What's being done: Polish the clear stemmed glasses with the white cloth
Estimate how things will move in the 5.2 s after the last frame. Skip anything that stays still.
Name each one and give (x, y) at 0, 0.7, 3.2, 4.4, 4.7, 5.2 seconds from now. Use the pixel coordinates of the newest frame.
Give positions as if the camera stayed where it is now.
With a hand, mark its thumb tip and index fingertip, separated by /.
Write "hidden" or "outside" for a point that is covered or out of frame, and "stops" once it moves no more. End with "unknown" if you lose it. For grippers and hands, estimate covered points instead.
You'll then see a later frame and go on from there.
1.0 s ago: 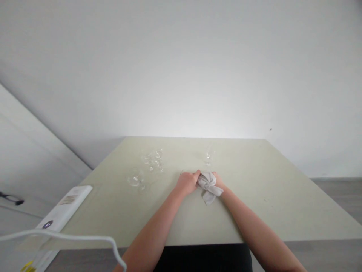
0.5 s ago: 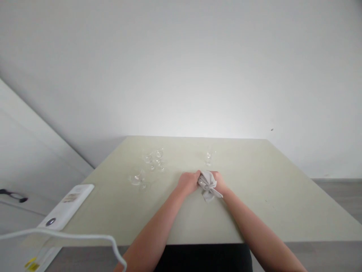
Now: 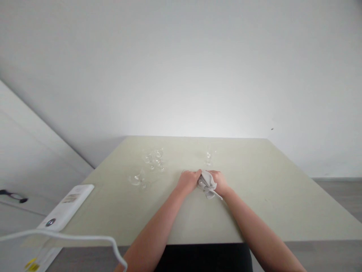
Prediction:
clear stemmed glass: (200, 181) (199, 176) (196, 174) stops

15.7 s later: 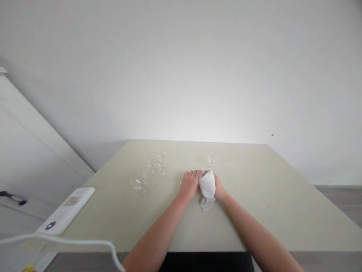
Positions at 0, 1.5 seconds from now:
left hand: (197, 181)/(201, 174) (201, 188)/(204, 180)

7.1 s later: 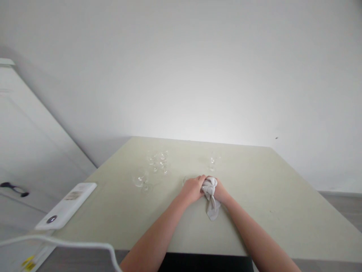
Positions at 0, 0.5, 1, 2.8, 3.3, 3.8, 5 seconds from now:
clear stemmed glass: (201, 186) (201, 186) (201, 186) (202, 184) (202, 184) (202, 183) (202, 171)
left hand: (204, 191)/(206, 181) (204, 192)/(206, 181) (204, 192)/(206, 181) (200, 183)/(205, 178) (200, 183)/(202, 180) (201, 183)/(205, 178) (204, 172)/(205, 169)

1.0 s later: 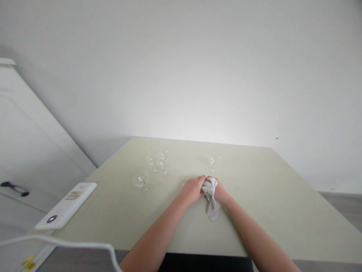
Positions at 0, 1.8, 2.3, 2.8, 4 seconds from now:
clear stemmed glass: (201, 186) (202, 184) (202, 184) (202, 183) (203, 171)
left hand: (204, 192)/(206, 181) (200, 183)/(205, 178) (200, 183)/(202, 180) (201, 184)/(205, 178) (204, 173)/(205, 169)

